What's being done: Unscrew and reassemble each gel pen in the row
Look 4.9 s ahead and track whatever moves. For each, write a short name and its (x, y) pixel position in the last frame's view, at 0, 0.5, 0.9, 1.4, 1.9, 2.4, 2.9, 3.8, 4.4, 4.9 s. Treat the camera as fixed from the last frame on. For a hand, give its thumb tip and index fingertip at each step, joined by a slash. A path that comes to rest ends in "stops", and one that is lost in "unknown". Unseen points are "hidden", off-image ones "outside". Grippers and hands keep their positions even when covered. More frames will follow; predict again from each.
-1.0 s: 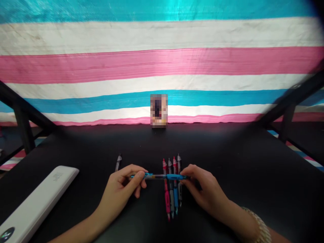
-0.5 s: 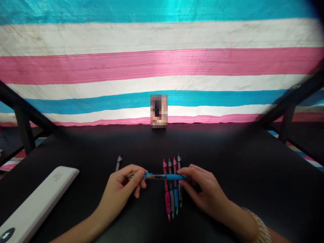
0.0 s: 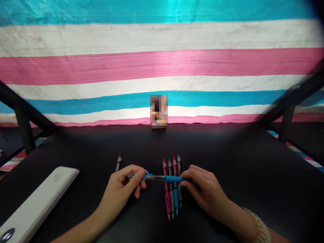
blue gel pen: (159, 178) (161, 181) (161, 184) (138, 178) (133, 193) (131, 193) (129, 191) (113, 179) (119, 171) (124, 164)
pink gel pen: (166, 189) (166, 189) (166, 189) (166, 189) (166, 189) (166, 189) (166, 189) (166, 189) (166, 189) (160, 192)
left hand: (145, 170)/(148, 176) (147, 172)/(149, 176) (145, 177)/(148, 176) (136, 161)/(137, 154) (139, 162)/(138, 155) (140, 164)/(138, 157) (139, 165)/(138, 155) (125, 158)/(125, 150) (142, 172)/(149, 162) (158, 188)/(163, 189)
right hand: (182, 180)/(181, 181) (182, 185)/(188, 198) (181, 186)/(195, 203) (183, 188)/(177, 190) (182, 189)/(175, 188) (182, 188)/(175, 188) (181, 189)/(176, 189) (180, 191)/(173, 188) (183, 184)/(176, 183) (184, 183)/(177, 181)

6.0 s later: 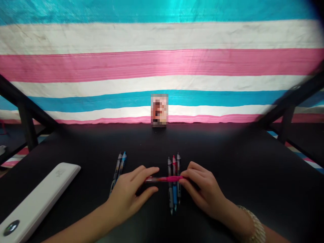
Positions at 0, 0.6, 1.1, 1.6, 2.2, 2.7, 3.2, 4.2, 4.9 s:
pink gel pen: (160, 180) (162, 173) (162, 172) (162, 171) (162, 170) (162, 171) (162, 170) (164, 168) (164, 168)
left hand: (154, 184)/(160, 172) (145, 174)/(151, 170) (146, 172)/(152, 168) (145, 171)/(150, 167) (145, 170)/(150, 166) (145, 171)/(150, 167) (146, 171)/(150, 166) (140, 168)/(142, 167) (142, 170)/(143, 171)
right hand: (181, 178)/(181, 185) (183, 172)/(184, 182) (181, 171)/(184, 180) (182, 168)/(186, 181) (181, 169)/(184, 178) (181, 169)/(185, 182) (180, 170)/(180, 177) (200, 169)/(203, 168) (199, 169)/(204, 169)

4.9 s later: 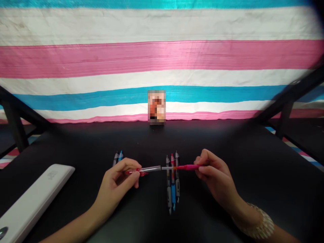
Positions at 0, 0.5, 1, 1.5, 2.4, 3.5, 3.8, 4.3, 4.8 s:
pink gel pen: (162, 168) (160, 174) (159, 172) (159, 172) (159, 177) (151, 175) (137, 180) (137, 190) (134, 186)
left hand: (139, 170)/(140, 171) (145, 175)/(145, 174) (144, 172)/(144, 172) (144, 173)/(144, 172) (145, 173)/(146, 172) (139, 166)/(140, 161) (135, 158)/(134, 146) (139, 164)/(138, 155) (137, 163)/(136, 152)
right hand: (198, 168)/(203, 167) (186, 175)/(184, 177) (183, 174)/(179, 168) (183, 173)/(179, 173) (182, 176)/(182, 185) (175, 197)/(174, 193) (178, 191)/(173, 189) (178, 189)/(173, 188) (178, 187)/(172, 187)

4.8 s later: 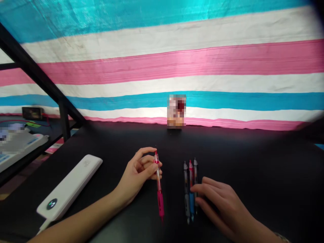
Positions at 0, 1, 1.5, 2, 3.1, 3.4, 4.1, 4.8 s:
pink gel pen: (159, 185) (141, 171) (152, 155) stops
grey gel pen: (186, 191) (186, 191) (186, 191) (179, 189) (177, 185) (178, 187) (180, 174) (181, 174)
left hand: (159, 164)/(157, 153) (149, 155)/(146, 146) (154, 163)/(156, 154) (173, 194)/(190, 196) (168, 186)/(175, 179) (168, 187)/(175, 184) (161, 173)/(165, 170) (161, 173)/(164, 169)
right hand: (199, 196)/(192, 194) (200, 195)/(192, 195) (200, 193)/(192, 192) (208, 184)/(202, 184) (203, 186)/(201, 194) (202, 186)/(197, 186) (204, 180)/(200, 179) (205, 175)/(207, 186)

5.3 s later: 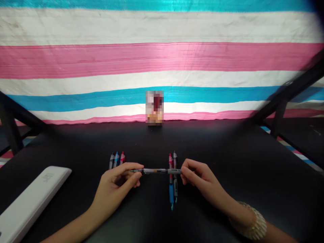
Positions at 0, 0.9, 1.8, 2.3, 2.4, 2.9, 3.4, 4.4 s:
grey gel pen: (159, 171) (159, 170) (161, 164) (161, 163) (161, 163) (162, 164) (159, 170) (158, 169)
left hand: (139, 173)/(143, 168) (138, 172)/(140, 167) (135, 168)/(138, 163) (134, 168)/(137, 164) (134, 169)/(137, 164) (135, 169)/(138, 164) (137, 171)/(141, 166) (137, 169)/(140, 166)
right hand: (180, 166)/(186, 181) (179, 164)/(183, 178) (196, 165)/(200, 163) (199, 165)/(202, 163) (199, 164)/(202, 163) (199, 164)/(203, 164) (182, 173)/(181, 173) (180, 170)/(178, 164)

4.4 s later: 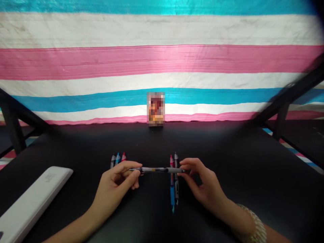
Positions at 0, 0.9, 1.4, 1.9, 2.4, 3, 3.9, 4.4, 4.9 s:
grey gel pen: (159, 170) (158, 171) (158, 172) (159, 174) (159, 174) (143, 179) (139, 196) (139, 195) (136, 188)
left hand: (138, 170)/(141, 167) (138, 170)/(141, 167) (138, 170)/(141, 167) (140, 172)/(143, 168) (140, 175)/(141, 167) (135, 161)/(136, 152) (139, 168)/(138, 161) (140, 169)/(137, 160) (135, 163)/(133, 156)
right hand: (181, 172)/(179, 165) (181, 174)/(180, 177) (179, 175)/(178, 179) (180, 176)/(182, 187) (177, 179)/(182, 191) (177, 184)/(172, 186) stops

